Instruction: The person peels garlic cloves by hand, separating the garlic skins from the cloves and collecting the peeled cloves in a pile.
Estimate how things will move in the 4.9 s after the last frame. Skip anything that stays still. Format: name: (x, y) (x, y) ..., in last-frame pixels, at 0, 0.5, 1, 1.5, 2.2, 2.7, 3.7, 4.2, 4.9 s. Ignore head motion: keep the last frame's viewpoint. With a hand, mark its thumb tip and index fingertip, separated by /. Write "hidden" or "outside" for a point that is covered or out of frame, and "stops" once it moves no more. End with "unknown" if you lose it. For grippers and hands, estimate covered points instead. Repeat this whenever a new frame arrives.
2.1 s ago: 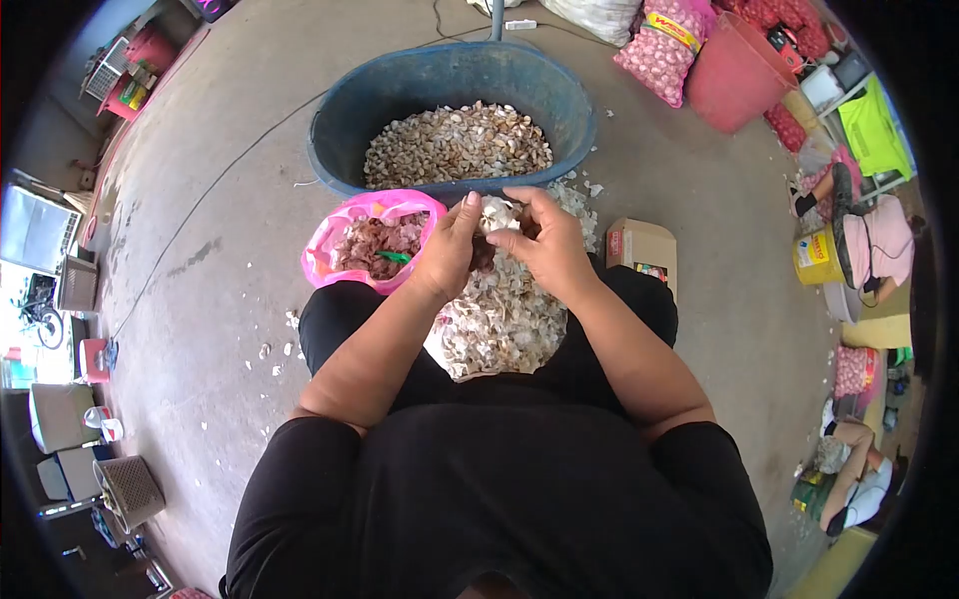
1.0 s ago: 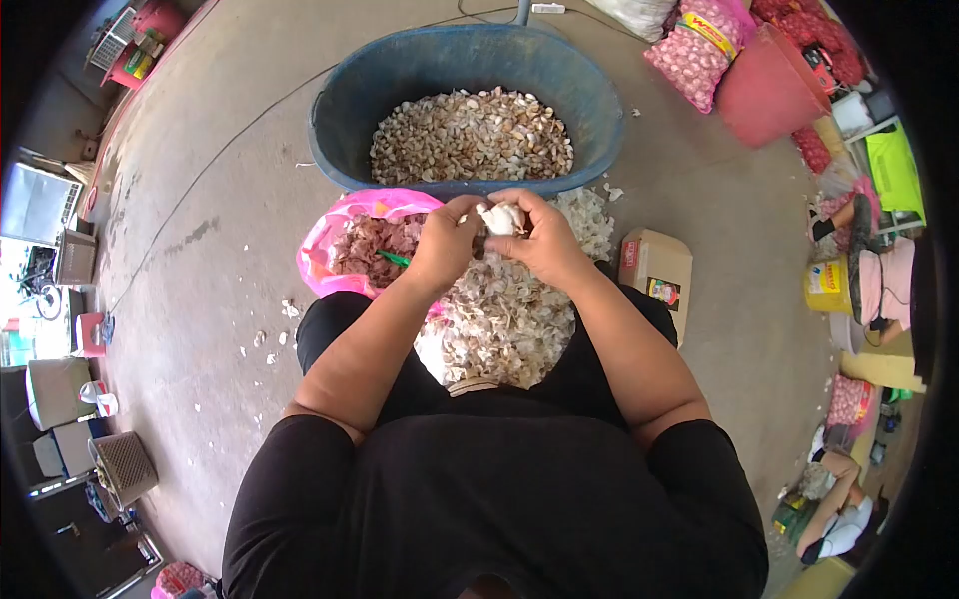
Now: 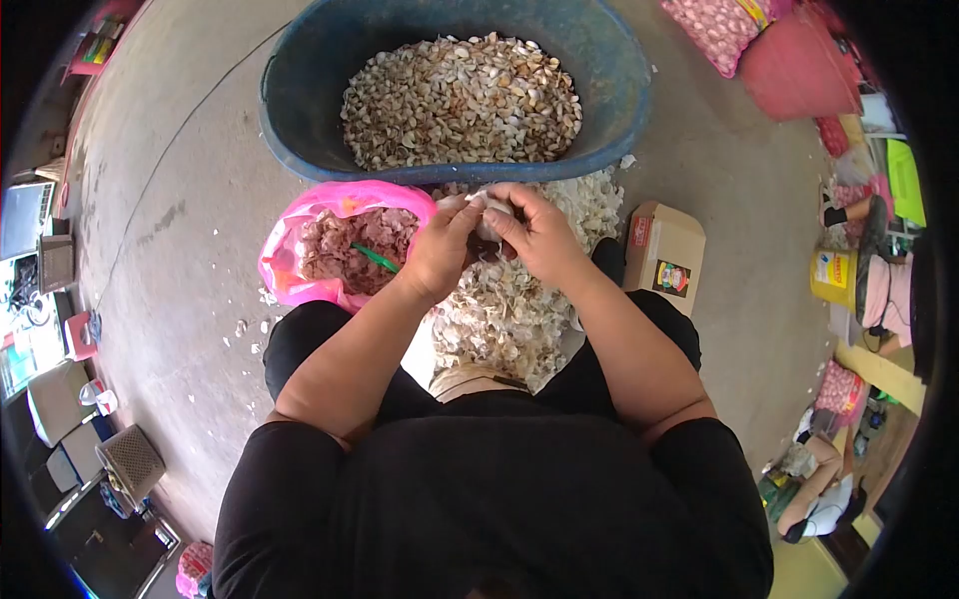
white garlic bulb: (491, 214) (479, 226) (482, 233) (486, 227) (493, 231) (498, 229) (501, 217) (491, 203) (506, 217)
left hand: (474, 199)/(495, 206) (462, 189)/(488, 206) (457, 186)/(492, 213) (471, 189)/(503, 215) (471, 200)/(495, 204) (487, 204)/(506, 205) (520, 224)/(509, 208) (494, 203)/(496, 202) (500, 215)/(502, 213)
right hand: (489, 213)/(488, 202) (482, 209)/(493, 211) (478, 226)/(485, 200) (484, 211)/(493, 212) (495, 207)/(494, 213) (500, 212)/(507, 216) (522, 213)/(520, 211) (526, 211)/(528, 214) (530, 196)/(527, 208)

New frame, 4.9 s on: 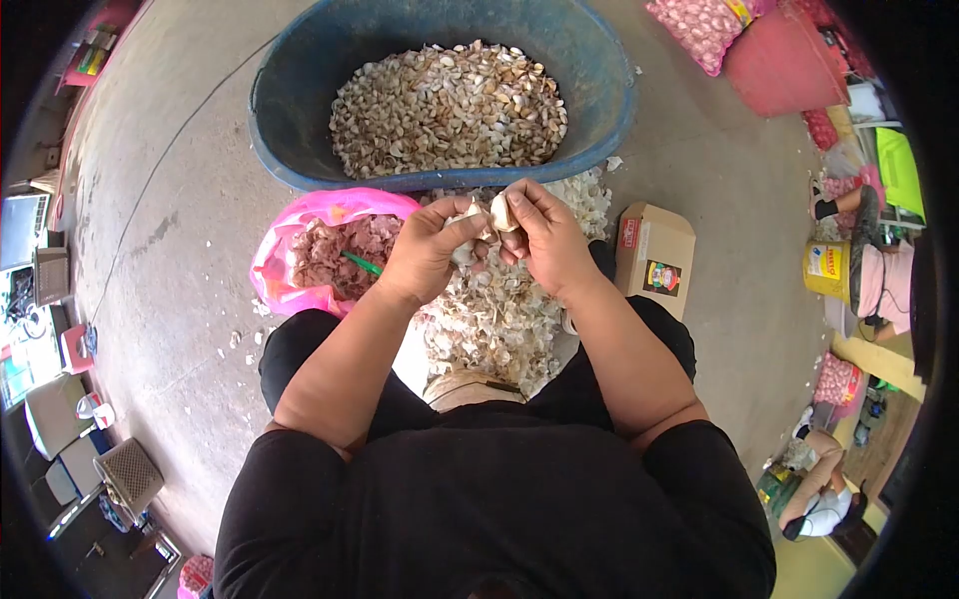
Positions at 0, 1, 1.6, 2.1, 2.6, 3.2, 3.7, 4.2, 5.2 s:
white garlic bulb: (487, 219) (472, 231) (464, 220) (452, 231) (457, 223) (424, 219) (419, 216) (456, 227) (462, 212)
left hand: (481, 217)/(484, 216) (476, 220)/(478, 227) (454, 197)/(469, 204) (467, 215)/(461, 218) (468, 208)/(463, 209) (439, 205)/(438, 207) (400, 178)/(427, 193) (432, 178)/(453, 203) (471, 198)/(472, 202)
right hand: (510, 197)/(508, 209) (491, 227)/(498, 231) (507, 186)/(499, 195) (499, 204)/(483, 222) (487, 224)/(484, 225) (468, 211)/(468, 212) (451, 180)/(454, 166) (497, 224)/(499, 224) (486, 213)/(482, 201)

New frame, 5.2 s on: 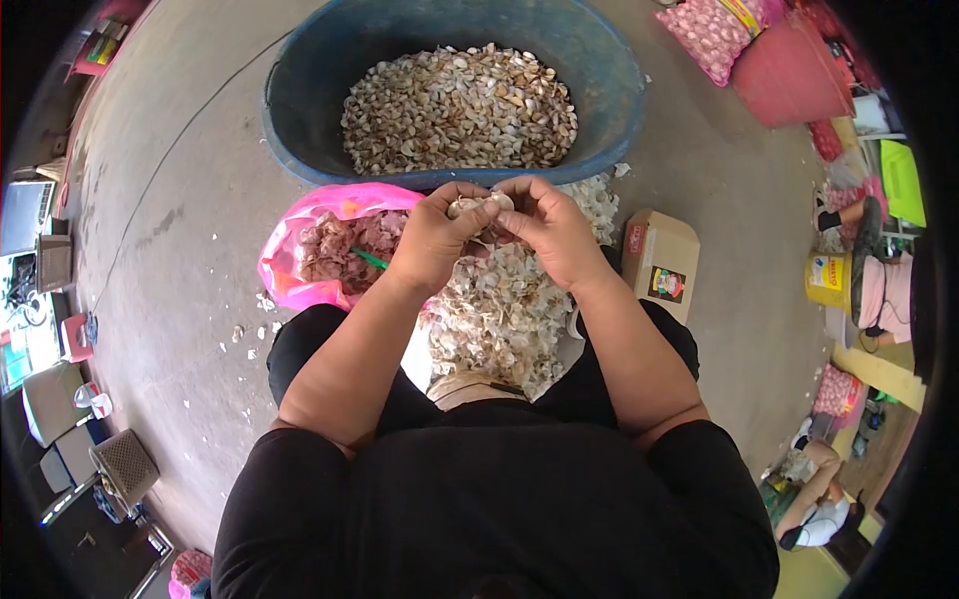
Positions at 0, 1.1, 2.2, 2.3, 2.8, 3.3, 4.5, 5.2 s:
white garlic bulb: (479, 208) (492, 220) (496, 207) (500, 211) (498, 212) (490, 201) (491, 216) (484, 209)
left hand: (489, 195)/(489, 199) (483, 198)/(488, 209) (475, 203)/(485, 190) (482, 206)/(492, 194) (495, 212)/(495, 200) (488, 204)/(486, 192) (495, 225)/(495, 200) (485, 224)/(486, 196)
right hand: (503, 209)/(499, 198) (518, 204)/(506, 206) (513, 193)/(513, 197) (516, 196)/(516, 198) (522, 217)/(525, 210) (503, 219)/(499, 199) (500, 239)/(508, 225) (518, 205)/(511, 197)

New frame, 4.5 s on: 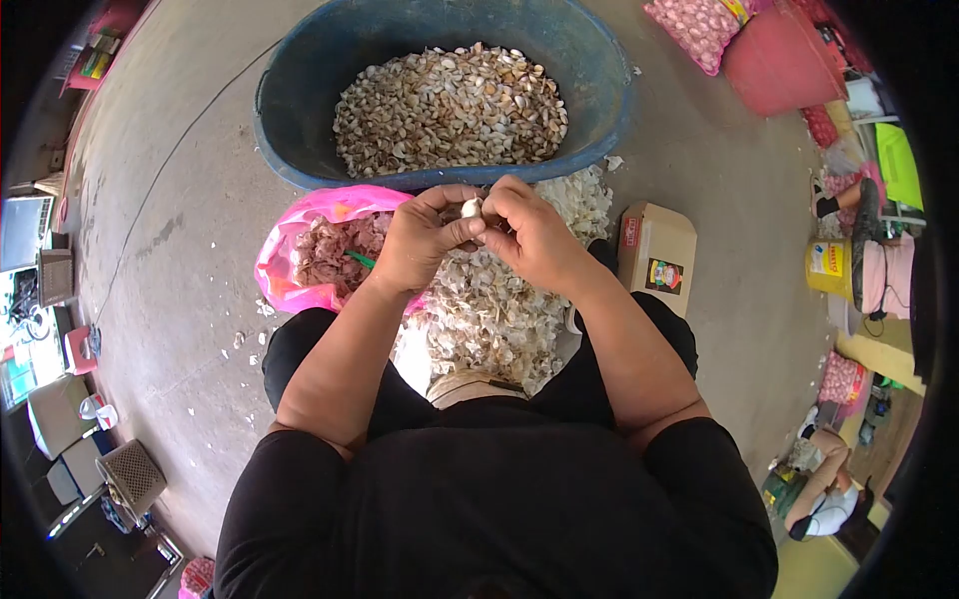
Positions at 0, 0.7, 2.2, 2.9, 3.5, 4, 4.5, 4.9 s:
left hand: (478, 220)/(478, 196) (469, 220)/(469, 191) (449, 188)/(466, 191) (464, 204)/(467, 209) (459, 201)/(455, 193) (459, 204)/(468, 220) (458, 197)/(456, 210) (446, 185)/(463, 202)
right hand: (483, 233)/(490, 219) (502, 199)/(495, 192) (497, 189)/(479, 181) (483, 227)/(488, 229) (468, 199)/(482, 191) (474, 208)/(487, 220) (476, 202)/(487, 219) (482, 198)/(485, 226)

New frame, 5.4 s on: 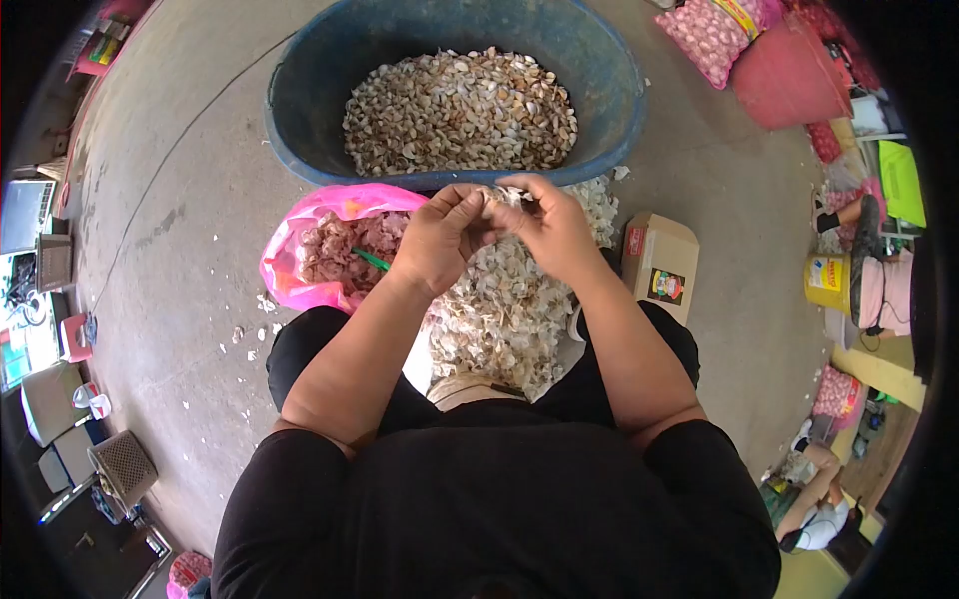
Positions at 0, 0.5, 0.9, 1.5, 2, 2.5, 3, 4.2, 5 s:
white garlic bulb: (493, 202) (489, 206) (505, 229) (504, 249) (484, 261) hidden hidden hidden hidden
left hand: (471, 188)/(484, 194) (491, 206)/(495, 206) (506, 224)/(507, 221) (515, 244)/(506, 236) (477, 260)/(479, 229) (357, 228)/(359, 208) (349, 180)/(348, 194) (333, 197)/(335, 203) (327, 212)/(330, 205)
right hand: (495, 210)/(505, 201) (516, 230)/(527, 204) (501, 245)/(518, 223) (492, 276)/(513, 250) (495, 238)/(472, 252) (513, 105)/(512, 103) (493, 112)/(500, 110) (459, 166)/(455, 170) (445, 114)/(443, 121)

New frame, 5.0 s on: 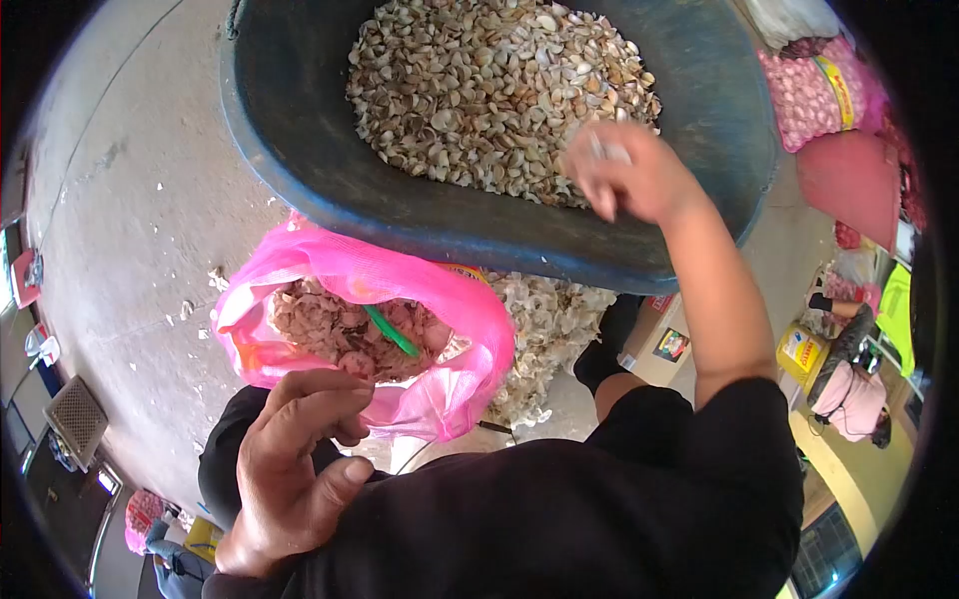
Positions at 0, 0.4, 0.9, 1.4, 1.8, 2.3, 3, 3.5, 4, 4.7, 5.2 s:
green utility knife: (391, 331) (391, 331) (391, 331) (391, 331) (391, 331) (391, 331) (391, 331) (391, 331) (356, 323) (412, 404) (554, 471)
left hand: (378, 469)/(361, 396) (367, 458)/(347, 389) (337, 389)/(326, 334) (353, 372)/(342, 323) (366, 389)/(351, 331) (364, 415)/(347, 352) (363, 423)/(345, 361) (207, 410)/(198, 385) (208, 393)/(205, 363) (332, 305)/(325, 286) (330, 312)/(293, 275)
right hand: (580, 170)/(563, 168) (509, 174)/(495, 163) (487, 127)/(477, 117) (464, 167)/(460, 165) (488, 164)/(481, 160) (508, 146)/(519, 130) (485, 185)/(494, 184) (596, 264)/(601, 276) (372, 342)/(380, 322) (434, 449)/(433, 432) (563, 494)/(560, 485)

